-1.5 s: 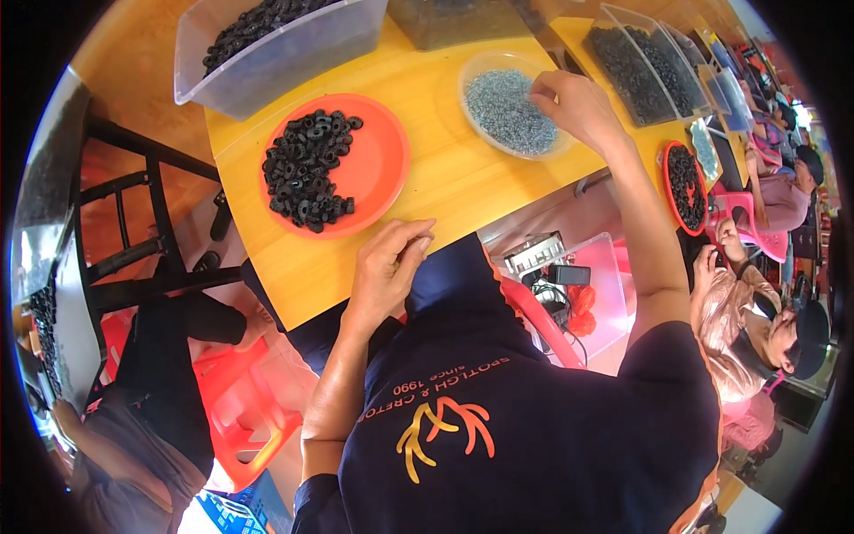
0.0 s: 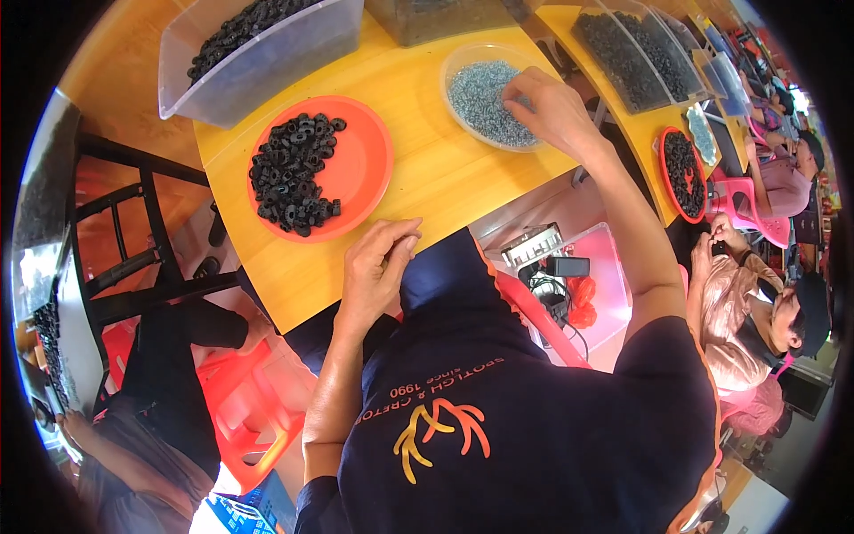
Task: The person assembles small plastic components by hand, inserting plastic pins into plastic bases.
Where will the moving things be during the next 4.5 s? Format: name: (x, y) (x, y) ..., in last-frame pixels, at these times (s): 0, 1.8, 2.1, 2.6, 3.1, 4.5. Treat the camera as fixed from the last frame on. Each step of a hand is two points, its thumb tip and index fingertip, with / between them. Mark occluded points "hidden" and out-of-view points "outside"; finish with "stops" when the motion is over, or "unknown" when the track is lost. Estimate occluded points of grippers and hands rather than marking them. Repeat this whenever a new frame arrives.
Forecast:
left hand: (412, 239)/(418, 221) (411, 239)/(417, 221) (412, 239)/(418, 221) (412, 239)/(418, 222) (421, 228)/(428, 212) (509, 134)/(508, 124)
right hand: (514, 104)/(514, 94) (511, 123)/(506, 113) (500, 121)/(491, 110) (510, 113)/(503, 105) (519, 110)/(504, 92) (519, 134)/(508, 106)

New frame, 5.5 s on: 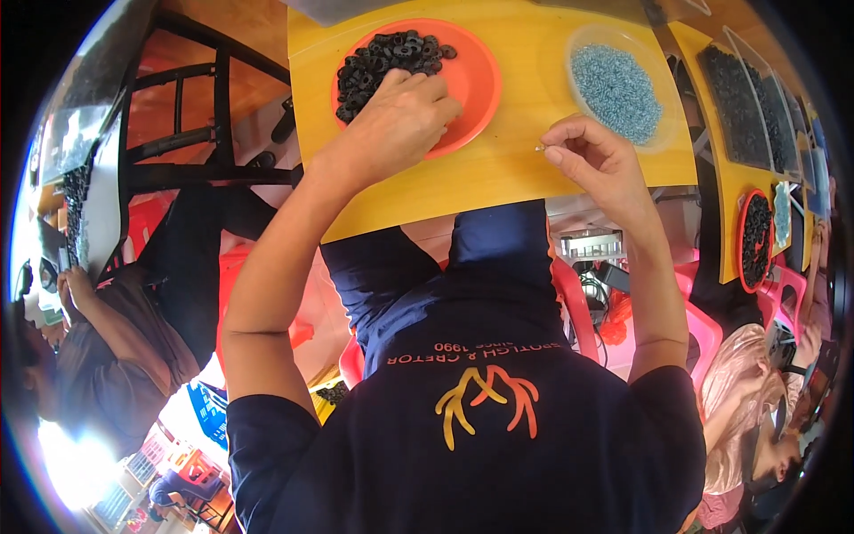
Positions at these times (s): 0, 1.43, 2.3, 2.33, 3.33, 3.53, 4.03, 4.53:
small silvery pin: (540, 148) hidden (417, 184) (418, 184) (424, 178) (418, 171) hidden hidden
black plastic base: hidden (462, 199) (415, 186) (415, 186) (422, 179) (417, 172) (427, 153) (433, 165)
black plastic cap: hidden hidden hidden hidden hidden hidden (433, 141) (441, 160)
left hand: (431, 130)/(443, 117) (458, 209)/(462, 190) (409, 193)/(408, 175) (410, 193)/(409, 176) (416, 189)/(420, 168) (410, 180)/(416, 161) (419, 162)/(422, 144) (428, 169)/(429, 153)
right hand: (549, 153)/(546, 142) (468, 176)/(473, 171) (435, 127)/(428, 113) (434, 129)/(426, 115) (440, 117)/(434, 111) (437, 121)/(429, 111) (447, 133)/(433, 131) (446, 160)/(452, 151)

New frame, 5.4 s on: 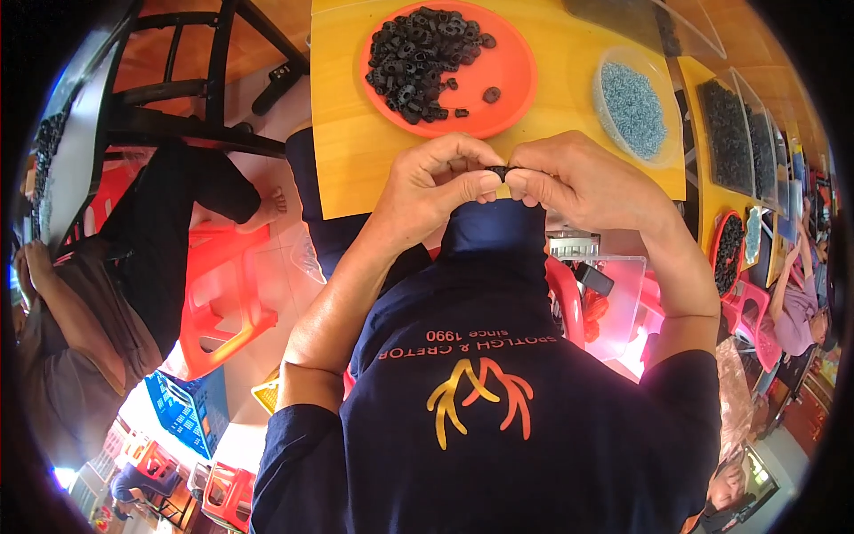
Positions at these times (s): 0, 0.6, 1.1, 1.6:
black plastic base: (496, 174) (504, 166) (509, 153) (444, 83)
left hand: (494, 178)/(496, 165) (500, 171)/(503, 146) (501, 161)/(519, 130) (454, 101)/(451, 78)
right hand: (513, 179)/(530, 189) (518, 167)/(496, 174) (530, 140)/(479, 142) (505, 95)/(509, 86)

